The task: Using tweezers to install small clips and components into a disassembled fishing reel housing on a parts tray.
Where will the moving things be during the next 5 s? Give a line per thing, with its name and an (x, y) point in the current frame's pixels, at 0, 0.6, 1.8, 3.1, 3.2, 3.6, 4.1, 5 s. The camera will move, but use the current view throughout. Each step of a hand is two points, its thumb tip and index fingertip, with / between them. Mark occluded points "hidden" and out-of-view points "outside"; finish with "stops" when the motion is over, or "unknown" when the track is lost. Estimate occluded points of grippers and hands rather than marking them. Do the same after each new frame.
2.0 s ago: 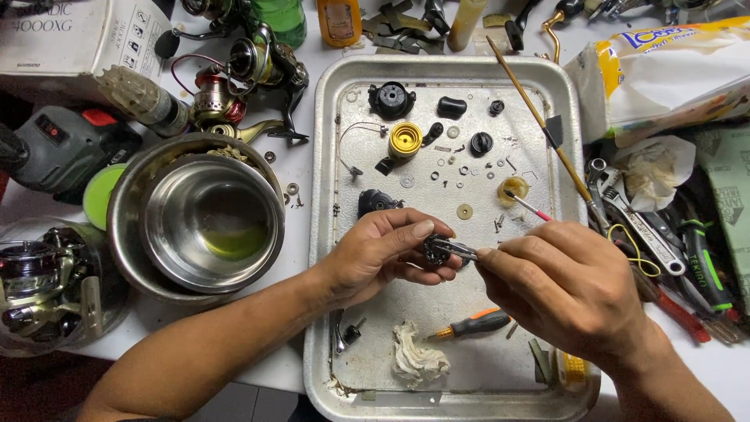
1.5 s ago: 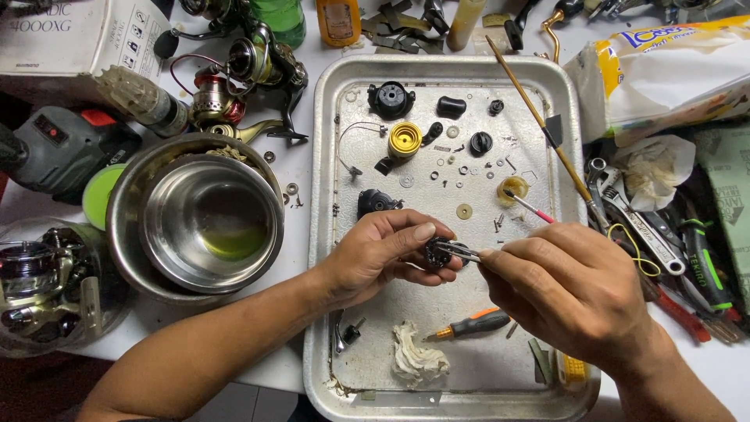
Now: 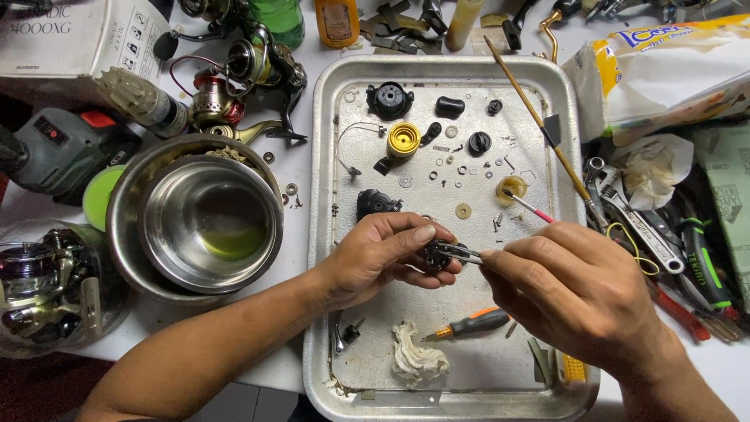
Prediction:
metal tweezers: (473, 256) (505, 233) (501, 217) (506, 209) (499, 221) (475, 253) stops
left hand: (429, 232)/(452, 240) (429, 232)/(451, 240) (427, 228)/(449, 234) (426, 223)/(445, 229) (423, 223)/(444, 226) (426, 228)/(447, 231) stops
right hand: (488, 275)/(486, 256) (512, 242)/(519, 233) (517, 235)/(512, 211) (505, 220)/(507, 201) (498, 230)/(498, 210) (464, 259)/(468, 240) (460, 257)/(465, 241) (459, 261)/(464, 245)

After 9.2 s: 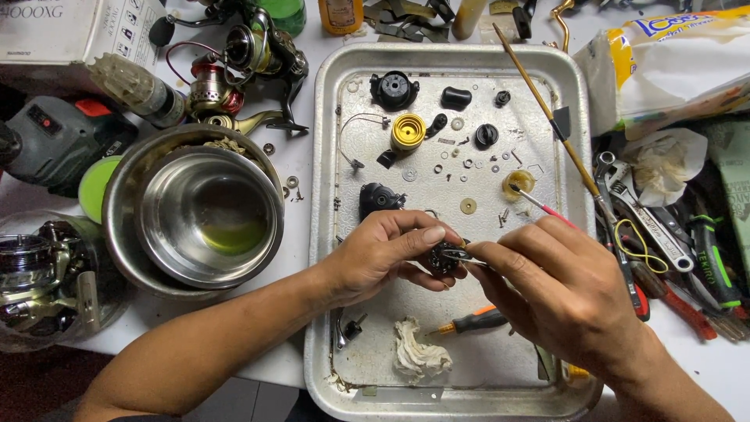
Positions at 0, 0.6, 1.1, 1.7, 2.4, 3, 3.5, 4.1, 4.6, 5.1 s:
round black reel clutch housing: (444, 259) (445, 259) (442, 257) (471, 219) (522, 202) (521, 211) (519, 213) (517, 195) stops
metal tweezers: (473, 258) (473, 259) (479, 256) (539, 190) (562, 202) (560, 212) (559, 213) (583, 192) (589, 162) (622, 151)
left hand: (440, 233)/(458, 242) (441, 234)/(460, 244) (440, 233)/(460, 242) (464, 188)/(490, 188) (504, 170)/(515, 158) (506, 181)/(519, 162) (506, 181)/(517, 159) (497, 174)/(525, 174) (493, 179)/(515, 173) (493, 175)/(518, 175)
right hand: (471, 268)/(471, 247) (473, 270)/(473, 249) (477, 270)/(478, 242) (547, 205)/(547, 190) (511, 232)/(522, 182) (511, 245)/(514, 191) (511, 246)/(514, 191) (580, 203)/(584, 180) (586, 179)/(580, 149) (620, 165)/(632, 138)

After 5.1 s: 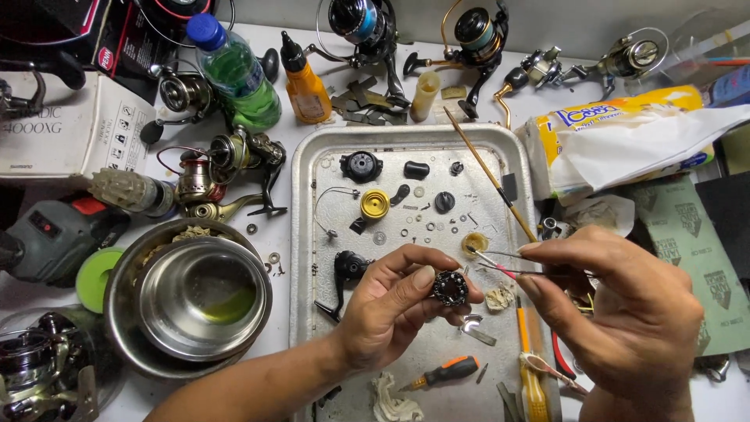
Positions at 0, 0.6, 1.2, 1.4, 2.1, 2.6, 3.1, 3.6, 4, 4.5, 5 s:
metal tweezers: (523, 265) (529, 279) (495, 278) (494, 282) (484, 286) (484, 285) (482, 286) (482, 288) (481, 288) (480, 289) (505, 284)
right hand: (520, 278)/(531, 253) (528, 292)/(542, 263) (489, 284)/(491, 264) (487, 288)/(490, 268) (475, 290)/(481, 271) (477, 289)/(480, 272) (479, 292)/(482, 275) (478, 295)/(483, 276) (479, 295)/(481, 275) (476, 298)/(481, 275) (508, 285)/(508, 267)

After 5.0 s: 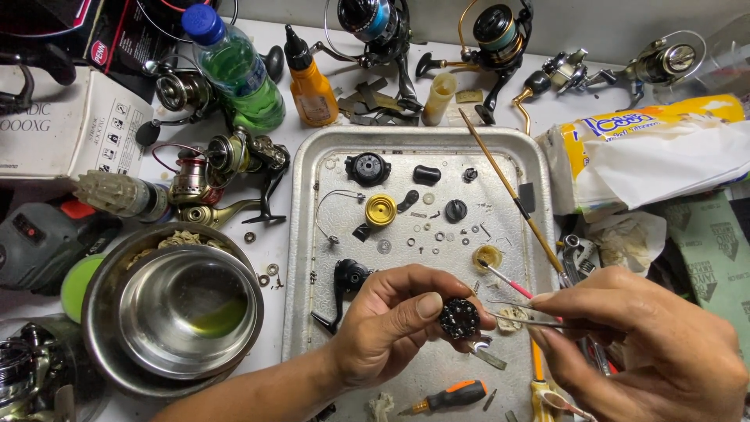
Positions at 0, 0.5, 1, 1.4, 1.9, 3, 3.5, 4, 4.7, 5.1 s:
metal tweezers: (530, 315) (506, 322) (502, 321) (508, 321) (505, 321) stops
right hand: (533, 316)/(534, 296) (502, 325)/(506, 309) (498, 327)/(502, 308) (501, 324)/(508, 302) (501, 326)/(505, 307) (500, 330)/(505, 314) (498, 331)/(500, 311) (504, 332)/(507, 313) (502, 325)/(503, 312) (503, 325)/(502, 312)

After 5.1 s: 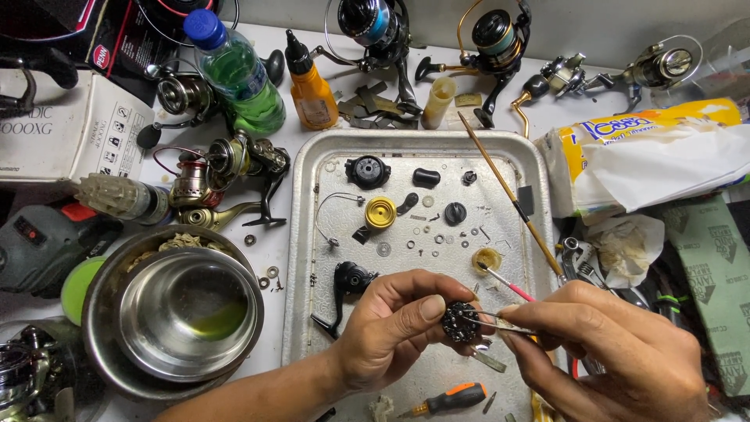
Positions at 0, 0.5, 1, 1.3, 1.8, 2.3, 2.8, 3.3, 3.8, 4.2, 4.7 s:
metal tweezers: (502, 324) (509, 310) (509, 312) (516, 312) (510, 314) (517, 316) (510, 317) (511, 319) stops
left hand: (440, 305)/(467, 297) (434, 295)/(455, 286) (437, 298)/(458, 289) (436, 298)/(458, 289) (438, 299)/(457, 289) (435, 298)/(459, 292) (437, 302)/(463, 296) (439, 302)/(463, 296) (438, 302)/(465, 296) (438, 302)/(462, 296) (443, 304)/(458, 291)
right hand: (502, 328)/(502, 314) (506, 318)/(510, 298) (505, 317)/(505, 301) (510, 316)/(513, 296) (504, 317)/(511, 302) (513, 328)/(516, 305) (509, 328)/(511, 305) (508, 332)/(511, 306) (510, 331)/(511, 309) (517, 332)/(517, 309) (512, 331)/(513, 304)

